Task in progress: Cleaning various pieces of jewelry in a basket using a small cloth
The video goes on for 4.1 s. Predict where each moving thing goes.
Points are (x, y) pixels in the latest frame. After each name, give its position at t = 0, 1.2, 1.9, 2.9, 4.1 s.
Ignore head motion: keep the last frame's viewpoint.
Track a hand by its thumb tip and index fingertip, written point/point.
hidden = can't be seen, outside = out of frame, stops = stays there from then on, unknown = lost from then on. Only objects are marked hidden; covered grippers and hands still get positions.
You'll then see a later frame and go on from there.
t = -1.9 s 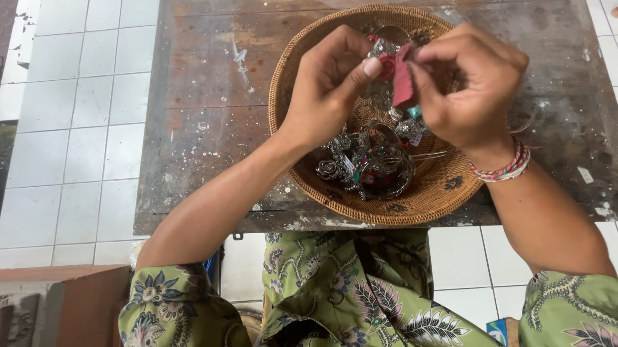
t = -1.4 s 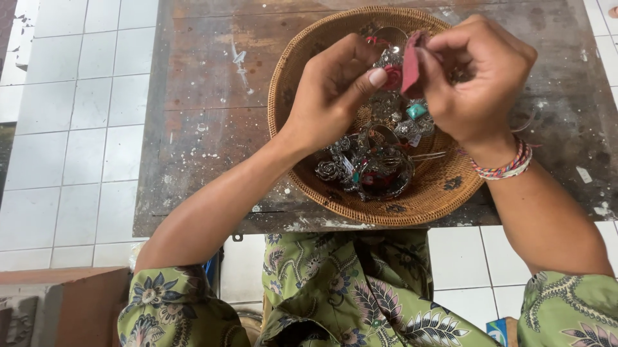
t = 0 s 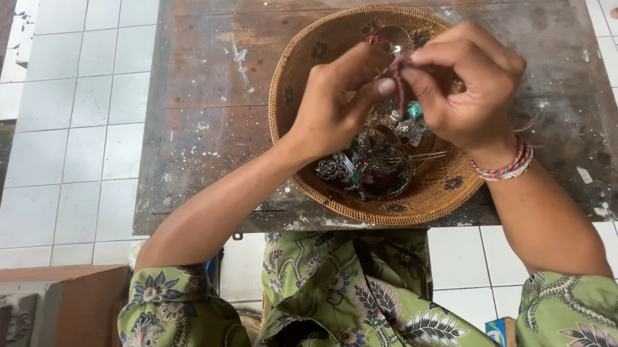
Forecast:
small maroon cloth: (401, 82) (429, 74) (410, 92) (403, 61) (411, 60)
silver bracelet with red rose: (386, 79) (410, 69) (380, 59) (373, 54) (381, 48)
left hand: (397, 83)/(390, 76) (400, 89)/(401, 69) (384, 75)/(379, 37) (386, 83)/(387, 72) (385, 73)/(391, 64)
right hand: (405, 65)/(414, 58) (434, 50)/(444, 43) (413, 68)/(420, 65) (399, 54)/(406, 52) (396, 51)/(404, 54)

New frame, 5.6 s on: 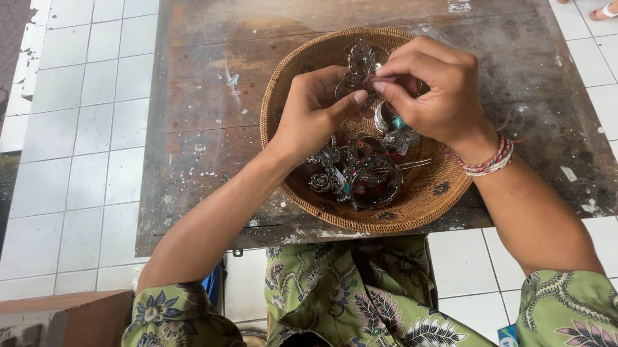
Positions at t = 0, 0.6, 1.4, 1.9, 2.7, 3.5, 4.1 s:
small maroon cloth: (394, 82) (394, 83) (388, 75) (409, 68) (388, 59) (386, 53) (383, 54)
silver bracelet with red rose: (359, 71) (360, 72) (357, 77) (370, 74) (362, 41) (358, 48) (357, 51)
left hand: (368, 94)/(369, 88) (368, 94)/(369, 90) (367, 95)/(369, 90) (368, 98)/(373, 93) (368, 37)/(364, 57) (360, 42)/(358, 63) (358, 47)/(350, 68)
right hand: (372, 75)/(380, 77) (373, 78)/(381, 79) (376, 71)/(383, 70) (404, 47)/(416, 41) (362, 53)/(365, 32) (373, 57)/(366, 46) (371, 60)/(362, 50)

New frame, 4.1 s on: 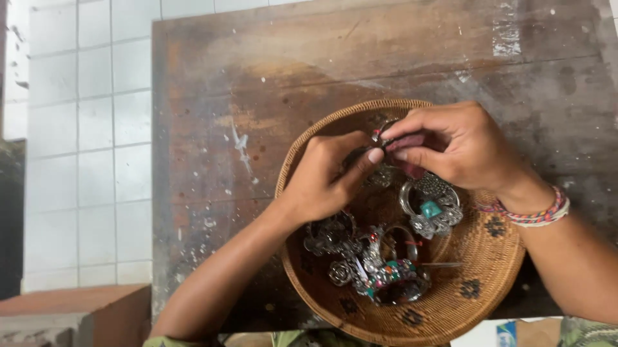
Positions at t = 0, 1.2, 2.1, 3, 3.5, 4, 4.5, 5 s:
small maroon cloth: (408, 149) (404, 145) (399, 146) (434, 135) (396, 168) (389, 187) (383, 194) (393, 175)
silver bracelet with red rose: (380, 152) (376, 151) (374, 155) (388, 166) (399, 170) (388, 165) (388, 163) (372, 167)
left hand: (382, 154)/(370, 166) (378, 145)/(376, 151) (374, 150)/(367, 159) (371, 159)/(368, 176) (392, 179)/(399, 177) (380, 171)/(384, 177) (376, 170)/(378, 176) (362, 166)/(367, 177)
right hand: (393, 153)/(385, 140) (385, 143)/(385, 125) (376, 149)/(380, 131) (415, 125)/(428, 120) (384, 166)/(412, 159) (392, 167)/(400, 177) (372, 176)/(390, 178) (401, 158)/(410, 165)

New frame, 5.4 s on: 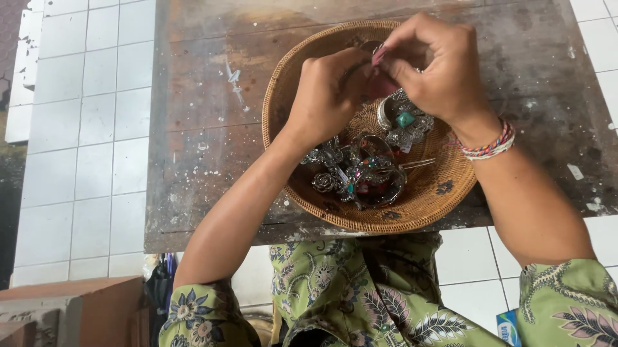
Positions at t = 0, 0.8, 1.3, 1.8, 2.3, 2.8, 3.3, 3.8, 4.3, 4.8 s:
small maroon cloth: (380, 75) (366, 85) (367, 90) (381, 74) (376, 83) (398, 64) (422, 63) (423, 69) (397, 80) (396, 78)
silver bracelet with red rose: (367, 58) (373, 49) (372, 48) (359, 55) (354, 55) (371, 49) (392, 56) (392, 61) (381, 56) (384, 57)
left hand: (366, 70)/(372, 82) (360, 52)/(366, 74) (367, 51)/(371, 74) (347, 42)/(343, 71) (339, 35)/(344, 24) (361, 49)/(335, 78) (358, 66)/(369, 60) (357, 60)/(366, 59) (374, 66)/(370, 45) (377, 73)/(375, 62)
right hand: (371, 57)/(383, 52) (375, 60)/(372, 66) (365, 63)/(370, 74) (389, 55)/(387, 63) (375, 65)/(378, 66) (387, 34)/(399, 44) (428, 42)/(432, 56) (435, 46)/(437, 64) (412, 67)/(435, 50) (400, 61)/(419, 48)

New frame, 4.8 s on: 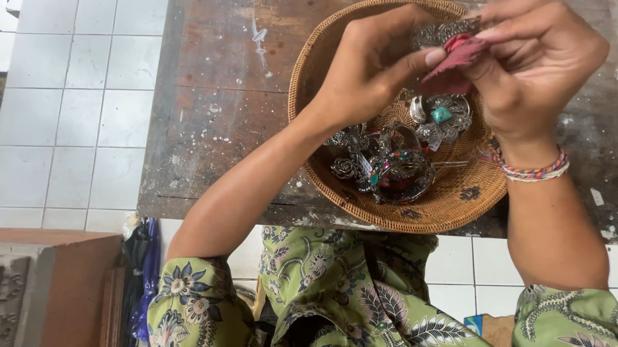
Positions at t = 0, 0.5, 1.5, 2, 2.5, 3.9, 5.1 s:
small maroon cloth: (454, 66) (452, 78) (455, 68) (481, 28) (441, 21) (478, 26) (506, 32)
silver bracelet with red rose: (450, 39) (444, 41) (449, 47) (465, 5) (397, 8) (451, 30) (451, 37)
left hand: (444, 55)/(440, 42) (434, 39)/(455, 23) (437, 54)/(449, 53) (439, 3)/(431, 10) outside (398, 58)/(409, 62) (424, 147)/(411, 153)
right hand: (467, 46)/(488, 36) (475, 58)/(496, 41) (451, 25)/(477, 32) (474, 5)/(483, 2) outside/(437, 4) (470, 7)/(474, 18) (560, 25)/(558, 53)

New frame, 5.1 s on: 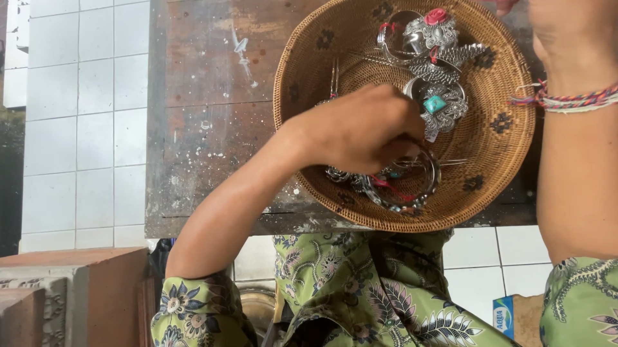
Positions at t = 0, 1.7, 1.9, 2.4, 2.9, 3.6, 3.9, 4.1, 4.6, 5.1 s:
small maroon cloth: (502, 6) (492, 31) (490, 37) (447, 44) (434, 54) (423, 46) (418, 42) (415, 44) (403, 64) (410, 68)
bracelet with multicolored gems: (401, 177) (375, 16) (391, 15) (405, 23) (395, 19) (397, 27) (392, 34) (401, 26) hidden hidden
left hand: (416, 148)/(404, 155) (400, 45)/(384, 10) (418, 62)/(397, 5) (432, 71)/(423, 7) (420, 59)/(402, 26) (422, 65)/(402, 48) (419, 49)/(401, 57) (407, 45)/(398, 64) (413, 63)/(394, 69) (415, 58)/(406, 51)
right hand: outside/(563, 22) outside/(502, 10) outside/(492, 10) (494, 8)/(450, 37) (454, 33)/(423, 10) (418, 30)/(441, 14) (433, 17)/outside (444, 14)/outside (413, 65)/(407, 71) (414, 63)/(426, 84)

